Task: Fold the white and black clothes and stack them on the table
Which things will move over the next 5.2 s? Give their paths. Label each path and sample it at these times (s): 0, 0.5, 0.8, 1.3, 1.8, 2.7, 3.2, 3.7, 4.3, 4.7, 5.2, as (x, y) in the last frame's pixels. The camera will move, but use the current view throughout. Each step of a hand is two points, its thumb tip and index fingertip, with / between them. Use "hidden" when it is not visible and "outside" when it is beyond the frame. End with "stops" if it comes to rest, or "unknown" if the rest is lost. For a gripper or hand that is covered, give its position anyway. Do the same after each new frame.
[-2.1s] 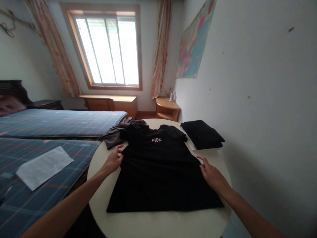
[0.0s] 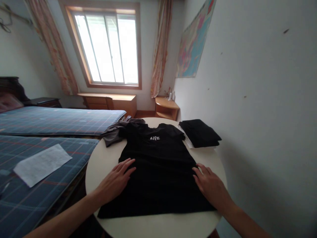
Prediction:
black T-shirt with white and yellow print: (158, 165) (155, 173) (155, 174) (154, 174) (154, 173) (154, 171) (154, 171) (156, 169) (154, 168) stops
left hand: (125, 176)/(137, 168) (131, 187)/(140, 172) (134, 186)/(139, 166) (155, 157)/(155, 148) (164, 152)/(161, 145) (170, 158)/(169, 148) (167, 155)/(166, 147) (167, 141)/(166, 137) (179, 133)/(179, 131) (174, 132)/(178, 131) (171, 132)/(172, 128)
right hand: (196, 175)/(191, 169) (185, 215)/(173, 185) (182, 226)/(168, 187) (181, 149)/(180, 147) (185, 137)/(185, 139) (181, 128)/(178, 122) (173, 144)/(172, 136) (181, 144)/(176, 139) (180, 147)/(174, 147) (183, 146)/(175, 141) (179, 147)/(177, 146)

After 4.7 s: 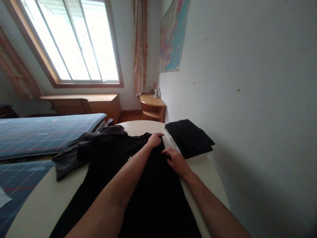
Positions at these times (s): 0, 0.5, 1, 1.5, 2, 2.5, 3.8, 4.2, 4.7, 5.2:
black T-shirt with white and yellow print: (133, 194) (133, 195) (134, 195) (134, 195) (134, 194) (134, 194) (132, 195) (131, 198) (130, 198) (125, 202)
left hand: (159, 138)/(164, 135) (156, 138)/(157, 132) (143, 136)/(144, 135) (151, 140)/(152, 135) (165, 140)/(163, 135) (155, 133)/(156, 130) (147, 141)/(146, 133) (149, 146)/(148, 139) (145, 147)/(145, 135) (142, 152)/(143, 146)
right hand: (170, 159)/(161, 154) (166, 161)/(163, 159) (165, 157)/(162, 151) (165, 157)/(162, 151) (165, 160)/(156, 156) (165, 157)/(162, 149) (157, 181)/(161, 173) (170, 191)/(167, 190) (148, 213)/(138, 190) outside/(149, 231)

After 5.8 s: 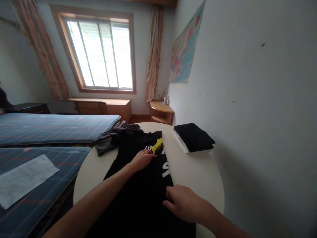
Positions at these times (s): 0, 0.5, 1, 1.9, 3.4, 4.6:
black T-shirt with white and yellow print: (143, 185) (141, 186) (142, 185) (155, 185) (153, 178) (155, 181)
left hand: (151, 158)/(157, 157) (153, 156)/(153, 153) (152, 165)/(157, 156) unknown
right hand: (167, 204)/(169, 203) (156, 233)/(148, 207) (150, 201)/(144, 188) (178, 210)/(171, 177) (161, 134)/(163, 133) (158, 141)/(162, 137)

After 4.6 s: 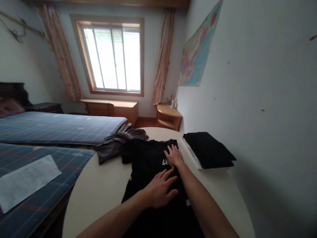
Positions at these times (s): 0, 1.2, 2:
left hand: (176, 191)/(177, 175) (134, 134)/(134, 132) (130, 139)/(132, 132)
right hand: (165, 151)/(169, 146) (170, 148)/(174, 144) (121, 236)/(123, 195)

